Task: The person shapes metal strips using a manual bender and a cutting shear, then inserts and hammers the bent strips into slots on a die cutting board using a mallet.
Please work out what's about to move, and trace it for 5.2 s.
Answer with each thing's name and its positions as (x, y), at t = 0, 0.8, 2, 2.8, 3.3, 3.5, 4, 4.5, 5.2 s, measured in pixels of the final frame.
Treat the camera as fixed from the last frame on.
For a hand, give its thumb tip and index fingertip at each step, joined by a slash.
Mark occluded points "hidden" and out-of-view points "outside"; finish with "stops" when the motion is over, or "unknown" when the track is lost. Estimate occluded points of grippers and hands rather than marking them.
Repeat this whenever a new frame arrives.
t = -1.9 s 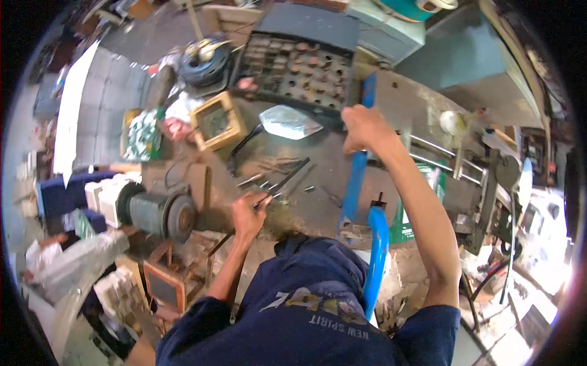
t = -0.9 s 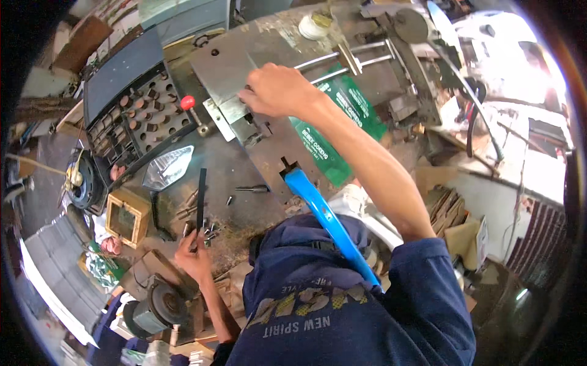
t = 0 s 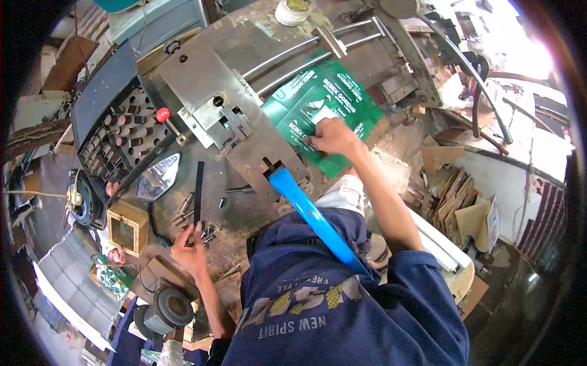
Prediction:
dark steel strip: (198, 201) (203, 205) (173, 214) (127, 166) (132, 169) (150, 149) (205, 100) (227, 101) (225, 99)
cylindrical steel die pin: (310, 143) (329, 140) stops
cylindrical steel die pin: hidden (242, 77) hidden hidden hidden hidden (218, 101) stops
left hand: (197, 228)/(191, 223) (203, 231)/(197, 224) (180, 239)/(174, 236) (146, 197)/(142, 174) (103, 251)/(95, 179) (101, 207)/(36, 185) (177, 132)/(181, 117) (215, 115)/(215, 107) (211, 114)/(212, 106)
right hand: (312, 145)/(324, 144) (247, 74)/(244, 65) (169, 121)/(169, 114) (172, 212)/(164, 194) (145, 179)/(146, 168) (168, 154)/(174, 140) (401, 93)/(396, 65) (331, 247)/(343, 258) (329, 245)/(332, 241)

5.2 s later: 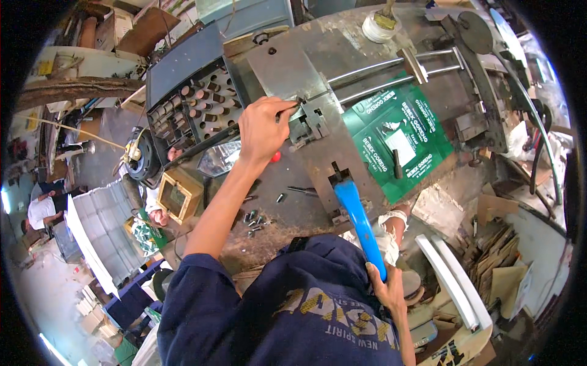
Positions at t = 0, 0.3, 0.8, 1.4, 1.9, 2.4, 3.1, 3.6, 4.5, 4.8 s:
dark steel strip: (307, 100) (307, 99) (301, 103) (299, 102) (301, 98) (288, 32) outside (332, 365) (318, 354) (320, 355)
blue bender lever: (363, 231) (363, 235) (364, 233) (361, 233) (361, 228) (364, 243) hidden hidden hidden hidden
left hand: (291, 110)/(293, 103) (287, 110)/(291, 104) (287, 111)/(289, 105) (283, 105)/(289, 102) (285, 104)/(290, 97) (289, 86)/(278, 65) outside outside (330, 354)/(330, 353) (330, 354)/(332, 356)
right hand: (370, 267)/(374, 264) (373, 274)/(377, 277) (375, 273)/(381, 289) (372, 271)/(377, 283) (369, 271)/(375, 272) (362, 257)/(364, 258) outside outside outside outside

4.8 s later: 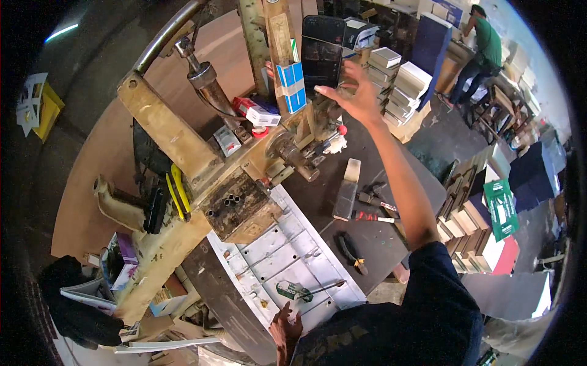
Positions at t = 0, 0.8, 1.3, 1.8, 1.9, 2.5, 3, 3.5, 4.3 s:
right hand: (323, 88)/(347, 61) (329, 118)/(342, 107) (320, 129)/(328, 97) (318, 116)/(327, 84) (325, 113)/(338, 93) (321, 82)/(337, 42) (316, 81)/(331, 60) (370, 97)/(369, 94) (335, 69)/(349, 52)

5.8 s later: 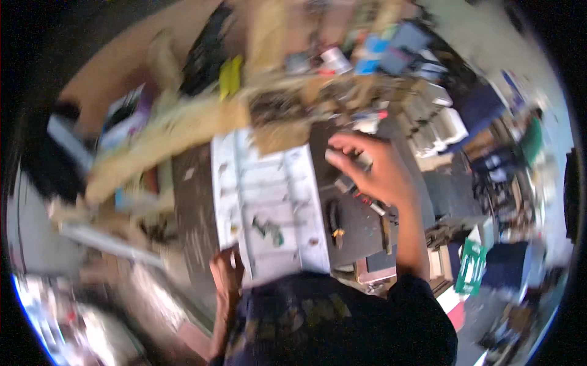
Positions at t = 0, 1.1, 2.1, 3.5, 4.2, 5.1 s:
left hand: (235, 251)/(235, 244) outside outside outside outside outside
right hand: (334, 161)/(336, 142) outside outside outside outside outside

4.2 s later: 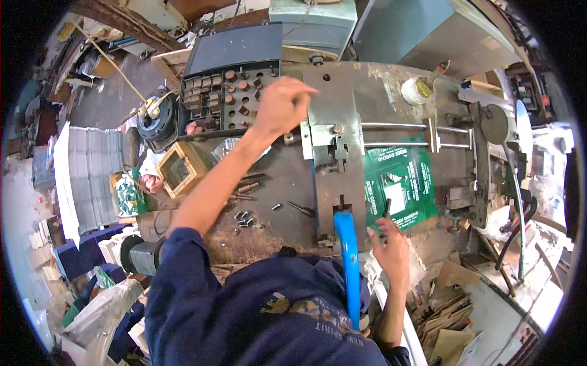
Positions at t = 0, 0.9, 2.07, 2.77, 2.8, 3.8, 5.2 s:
dark steel strip: (244, 178) hidden (343, 365) hidden hidden (295, 338) (294, 331)
left hand: (311, 107)/(324, 105) (206, 195)/(202, 186) (330, 351)/(337, 343) (293, 347)/(298, 343) (293, 347)/(298, 342) (299, 336)/(304, 329) (304, 331)/(309, 322)
right hand: (374, 231)/(380, 223) (373, 312)/(371, 315) outside outside outside outside outside

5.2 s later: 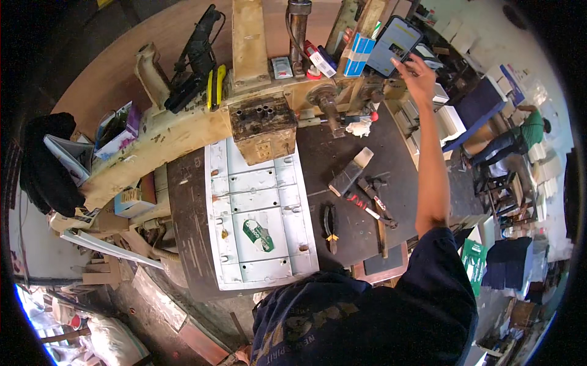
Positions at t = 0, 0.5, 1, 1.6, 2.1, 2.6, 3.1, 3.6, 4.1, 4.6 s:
dark steel strip: (238, 328) (242, 330) (245, 337) (206, 349) outside outside outside stops
left hand: (229, 338)/(228, 338) (232, 343)/(230, 342) (233, 347)/(232, 346) outside outside outside outside stops
right hand: (393, 61)/(407, 55) (395, 58)/(404, 53) (406, 56)/(407, 55) (237, 246)/(228, 234) outside outside outside outside outside outside

